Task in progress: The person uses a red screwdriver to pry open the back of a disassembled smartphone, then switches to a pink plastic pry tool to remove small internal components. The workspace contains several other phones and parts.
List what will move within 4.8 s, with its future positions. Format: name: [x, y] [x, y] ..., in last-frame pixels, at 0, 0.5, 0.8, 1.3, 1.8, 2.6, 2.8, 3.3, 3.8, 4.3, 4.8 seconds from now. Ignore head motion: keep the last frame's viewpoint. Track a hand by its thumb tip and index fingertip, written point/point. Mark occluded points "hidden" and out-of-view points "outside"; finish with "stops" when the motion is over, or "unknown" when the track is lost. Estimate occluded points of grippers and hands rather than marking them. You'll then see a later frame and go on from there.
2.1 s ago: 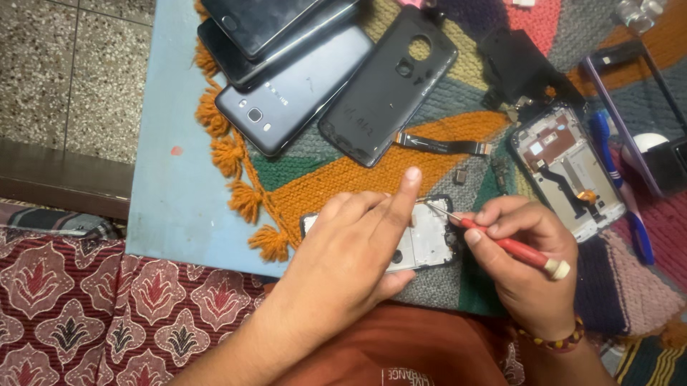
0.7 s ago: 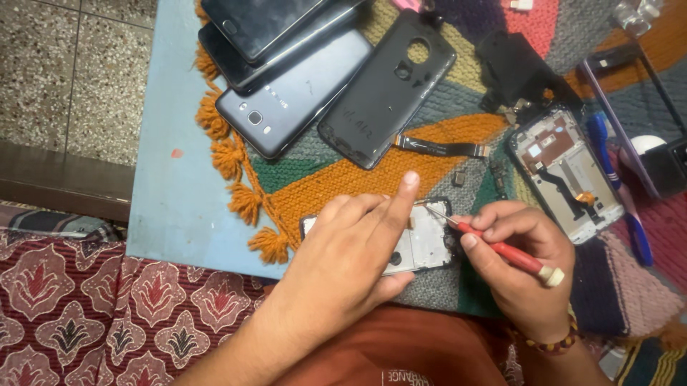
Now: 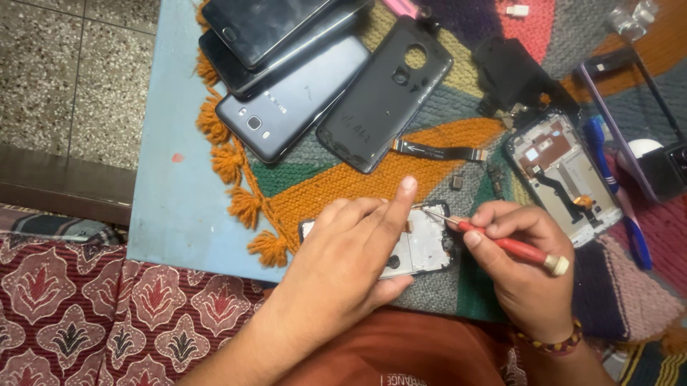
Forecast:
red-handled screwdriver: [502, 242] [531, 248] [469, 244] [447, 239] [446, 244] [456, 214] [457, 214] [450, 219] [447, 216] [448, 215] [447, 221]
right hand: [475, 238]/[491, 233] [501, 231]/[515, 225] [431, 234]/[440, 207] [437, 227]/[417, 201] [442, 227]/[420, 200] [441, 223]/[420, 198] [444, 225]/[422, 201] [445, 235]/[420, 200] stops

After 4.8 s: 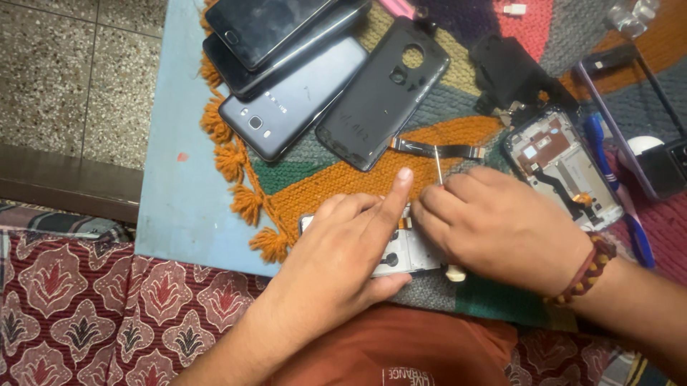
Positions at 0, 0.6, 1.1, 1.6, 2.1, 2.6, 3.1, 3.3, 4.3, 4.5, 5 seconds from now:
red-handled screwdriver: [447, 219] [446, 217] [451, 218] [508, 227] [551, 247] [503, 253] [499, 252] [499, 247] [490, 262] [484, 261] [491, 259]
right hand: [445, 231]/[417, 196] [448, 232]/[420, 203] [444, 223]/[420, 193] [464, 219]/[464, 195] [515, 243]/[524, 234] [464, 243]/[478, 239] [465, 247]/[477, 242] [468, 245]/[478, 241] [457, 260]/[465, 254] [455, 262]/[463, 256] [457, 261]/[471, 251]

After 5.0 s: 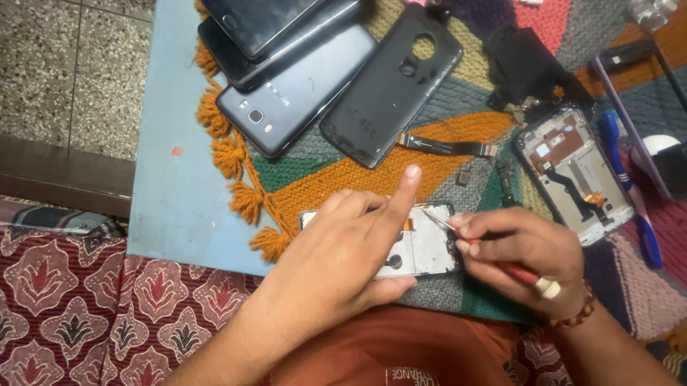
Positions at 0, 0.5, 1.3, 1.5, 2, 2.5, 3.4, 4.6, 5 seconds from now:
red-handled screwdriver: [496, 258] [480, 264] [496, 259] [494, 260] [484, 266] [472, 270] [476, 269] stops
right hand: [461, 260]/[476, 251] [457, 265]/[459, 259] [459, 252]/[474, 251] [455, 255]/[473, 252] [447, 264]/[467, 262] [442, 269]/[453, 267] [443, 266]/[460, 267] stops

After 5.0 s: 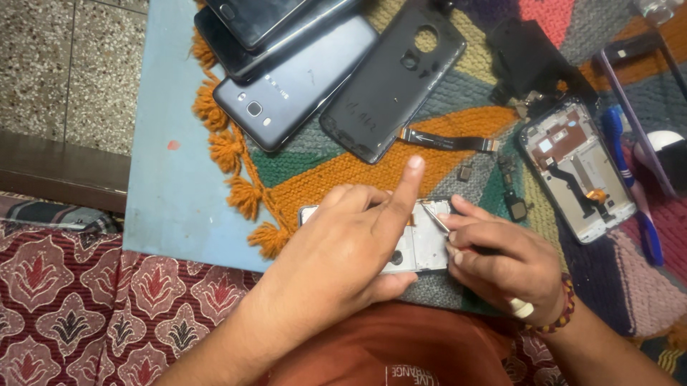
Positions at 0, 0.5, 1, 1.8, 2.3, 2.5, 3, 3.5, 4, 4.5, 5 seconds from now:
red-handled screwdriver: [478, 263] [479, 260] [481, 260] [484, 261] [483, 261] [483, 258] [493, 265] [497, 263] [520, 260] [509, 261] [516, 267]
left hand: [412, 283]/[413, 164] [411, 285]/[411, 163] [412, 283]/[413, 164] [412, 284]/[413, 164] [413, 284]/[412, 163] [412, 284]/[412, 163] [413, 285]/[414, 163] [410, 284]/[413, 169] [399, 281]/[392, 184] [405, 269]/[432, 240] [419, 261]/[453, 236]
right hand: [445, 263]/[460, 261] [448, 261]/[459, 258] [450, 263]/[462, 258] [449, 259]/[470, 260] [448, 261]/[463, 258] [451, 256]/[466, 255] [457, 251]/[475, 255] [456, 248]/[476, 248] [482, 240]/[496, 240] [448, 253]/[466, 222] [462, 237]/[473, 219]

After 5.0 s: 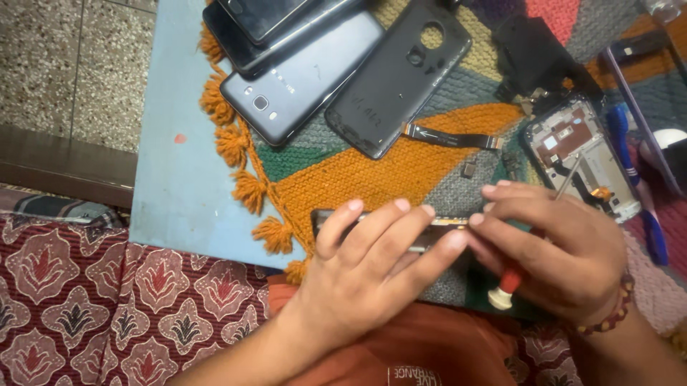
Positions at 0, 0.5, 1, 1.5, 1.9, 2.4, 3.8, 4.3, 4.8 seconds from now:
red-handled screwdriver: [520, 264] [525, 261] [520, 266] [531, 272] [537, 271] [595, 266] [607, 271] [609, 290] [583, 311]
thin orange flex strip: [450, 222] [459, 216] [453, 231] [454, 241] [456, 241] [459, 238] stops
left hand: [422, 257]/[457, 232] [409, 231]/[465, 234] [426, 257]/[448, 245] [428, 258]/[447, 251] [424, 260]/[437, 255] [423, 256]/[440, 251] [420, 252]/[436, 244] [423, 249]/[440, 241] [426, 252]/[442, 238]
right hand: [465, 234]/[477, 215] [472, 231]/[486, 212] [467, 245]/[482, 226] [471, 263]/[482, 237] [477, 260]/[484, 236] [526, 242]/[532, 227] [559, 256]/[587, 249] [555, 273]/[581, 264] [511, 275]/[544, 276]

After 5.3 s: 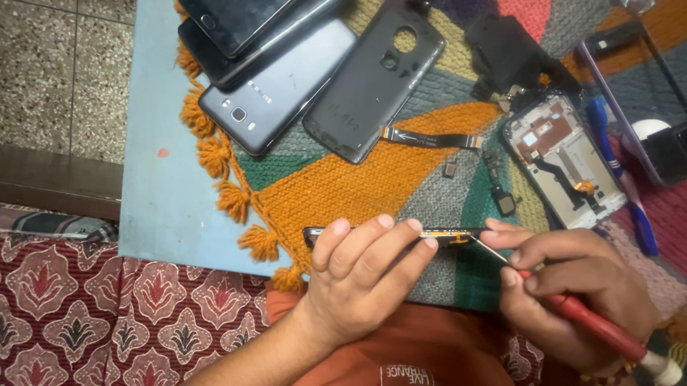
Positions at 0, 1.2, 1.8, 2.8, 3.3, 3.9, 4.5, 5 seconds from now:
red-handled screwdriver: [574, 309] [540, 328] [555, 320] [528, 269] [529, 268] [526, 271] [529, 274] [577, 264]
thin orange flex strip: [445, 235] [447, 234] [448, 235] [447, 231] [448, 231] [448, 230] [449, 230] [469, 221]
right hand: [496, 279]/[532, 272] [479, 300]/[492, 287] [487, 279]/[508, 276] [473, 252]/[471, 219] [484, 245]/[475, 220] [487, 236]/[481, 213] [483, 233]/[480, 218] [511, 226]/[516, 207]

